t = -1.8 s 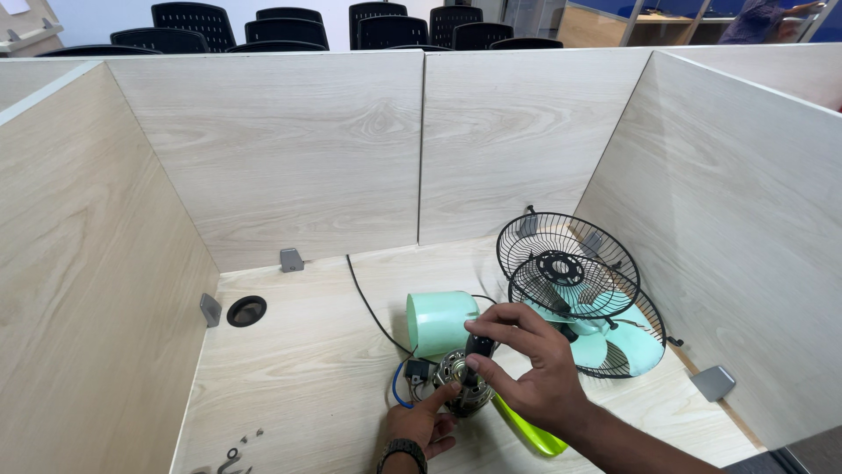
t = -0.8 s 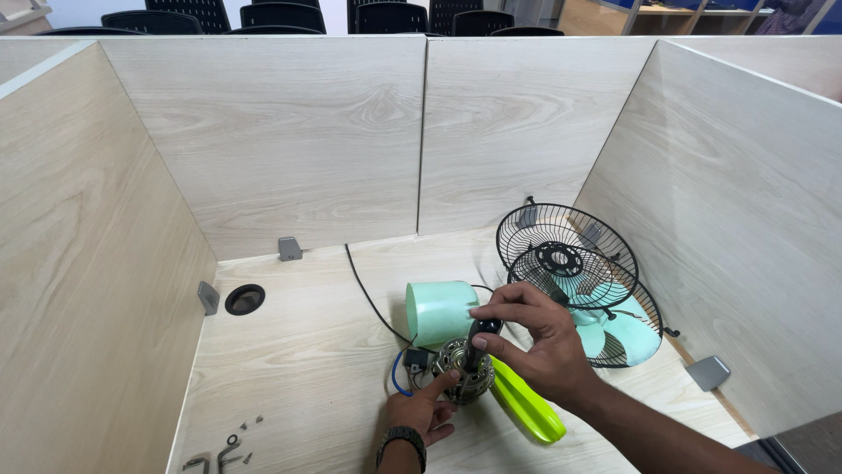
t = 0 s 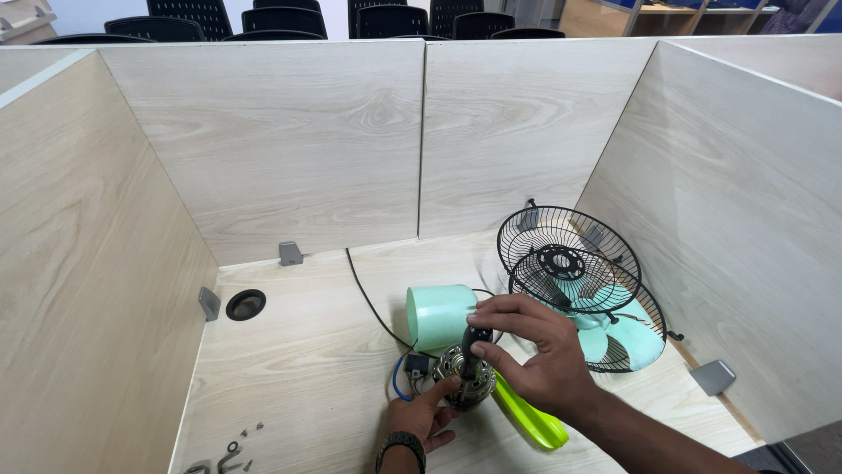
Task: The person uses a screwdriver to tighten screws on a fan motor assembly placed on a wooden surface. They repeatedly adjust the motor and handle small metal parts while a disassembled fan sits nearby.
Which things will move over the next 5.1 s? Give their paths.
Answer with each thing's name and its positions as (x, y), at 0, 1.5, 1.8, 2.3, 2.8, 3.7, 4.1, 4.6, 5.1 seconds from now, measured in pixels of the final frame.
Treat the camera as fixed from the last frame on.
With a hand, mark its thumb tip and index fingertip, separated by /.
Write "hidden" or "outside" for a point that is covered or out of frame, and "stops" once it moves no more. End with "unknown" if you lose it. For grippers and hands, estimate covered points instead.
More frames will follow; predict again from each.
right hand: (477, 351)/(471, 324) (488, 355)/(483, 328) (482, 362)/(486, 335) (481, 355)/(477, 323) (486, 360)/(479, 320) (477, 355)/(472, 316) (477, 357)/(470, 318) (485, 361)/(471, 323) (483, 365)/(470, 327)

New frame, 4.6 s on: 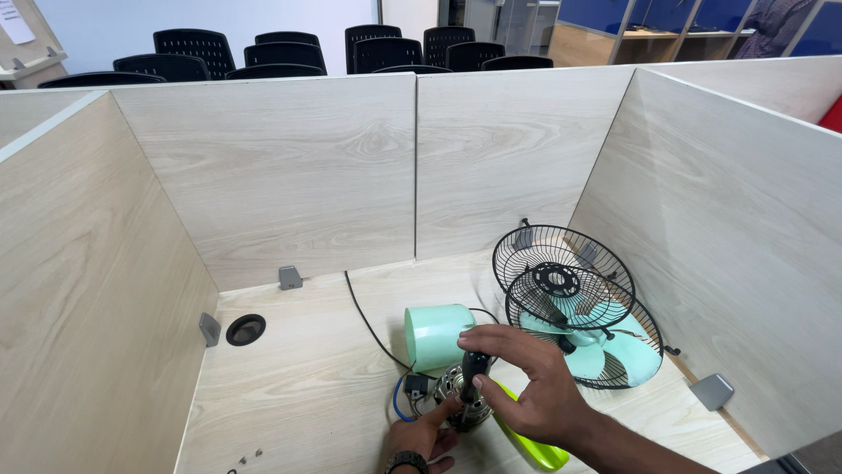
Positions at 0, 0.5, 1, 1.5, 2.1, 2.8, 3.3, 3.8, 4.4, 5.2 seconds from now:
black-handled screwdriver: (471, 383) (474, 385) (478, 390) (481, 382) (485, 379) (483, 372) (481, 375) (483, 384) (492, 380) (479, 377)
right hand: (481, 382)/(466, 345) (479, 387)/(466, 349) (473, 399)/(469, 360) (486, 383)/(468, 341) (480, 382)/(472, 335) (476, 377)/(472, 328) (478, 379)/(470, 329) (488, 392)/(473, 343) (489, 382)/(482, 342) (471, 384)/(466, 337)

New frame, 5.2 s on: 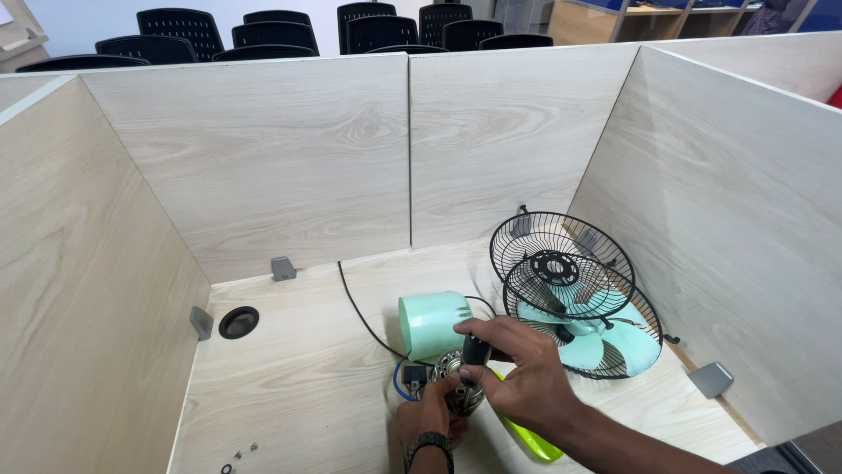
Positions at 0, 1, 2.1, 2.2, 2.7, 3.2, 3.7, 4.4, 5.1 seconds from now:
black-handled screwdriver: (471, 369) (475, 365) (476, 363) (476, 362) (481, 362) (480, 363) (489, 357) (488, 354) (476, 366)
right hand: (463, 376)/(457, 329) (467, 367)/(459, 324) (474, 367)/(455, 317) (477, 369)/(449, 326) (472, 367)/(461, 318) (478, 375)/(455, 332) (478, 358)/(473, 310) (481, 356)/(473, 314) (465, 372)/(450, 330)

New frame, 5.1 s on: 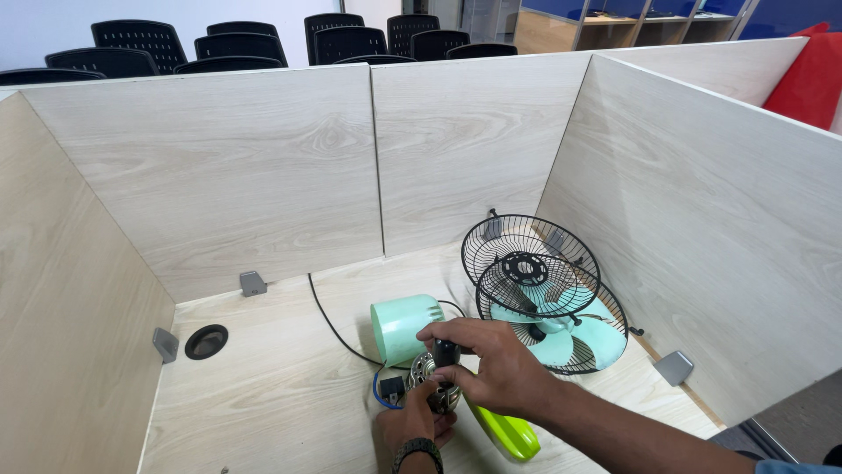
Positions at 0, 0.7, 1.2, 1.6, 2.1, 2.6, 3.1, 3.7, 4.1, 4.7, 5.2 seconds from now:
black-handled screwdriver: (446, 370) (468, 356) (531, 355) (508, 410) (501, 415) (481, 424) (464, 422) (438, 397) (464, 417) stops
metal fan motor: (434, 382) (438, 378) (453, 360) (451, 367) (433, 377) (422, 387) (401, 391) (383, 408) (386, 401) (377, 408) (366, 395)
neon yellow-green scrub brush: (504, 424) (504, 424) (504, 424) (504, 424) (504, 424) (504, 424) (504, 424) (504, 424) (504, 424) (456, 371) (374, 378)
left hand: (434, 379)/(435, 396) (437, 379)/(439, 400) (441, 388)/(417, 396) (449, 382)/(420, 390) (437, 386)/(418, 397) (415, 382)/(379, 398) (396, 388)/(382, 396) (370, 400)/(368, 393) (396, 424)/(349, 384) (403, 417)/(377, 387) (363, 365)/(363, 366)
right hand: (436, 376)/(420, 336) (460, 351)/(460, 319) (557, 314)/(568, 290) (514, 368)/(527, 342) (501, 375)/(511, 350) (472, 379)/(480, 350) (445, 391)/(458, 360) (429, 398)/(423, 364) (479, 396)/(493, 352) (465, 366)/(469, 348) (383, 428)/(390, 345)

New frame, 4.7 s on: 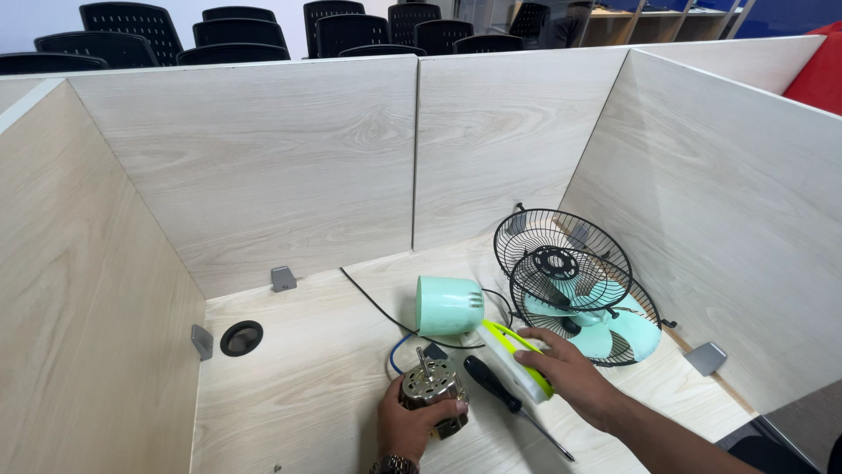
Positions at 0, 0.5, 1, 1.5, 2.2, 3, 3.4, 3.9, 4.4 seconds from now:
metal fan motor: (433, 398) (422, 385) (421, 370) (420, 362) (437, 365) (421, 373) (431, 379) (413, 370) (450, 380)
neon yellow-green scrub brush: (514, 359) (454, 369) (469, 366) (484, 360) (486, 342) (494, 357) (480, 340) (503, 338) (466, 323)
left hand: (462, 405)/(428, 376) (420, 355)/(414, 357) (389, 340)/(408, 341) (430, 342)/(403, 356) (446, 353)/(420, 351) (431, 370)/(399, 366) (433, 371)/(400, 366) (420, 357)/(386, 361) (433, 350)/(441, 354)
right hand: (520, 355)/(517, 337) (458, 416)/(456, 335) (460, 401)/(478, 326) (481, 400)/(487, 325) (494, 378)/(485, 310) (502, 391)/(475, 327) (481, 375)/(467, 311) (508, 354)/(492, 312) (475, 366)/(450, 299)

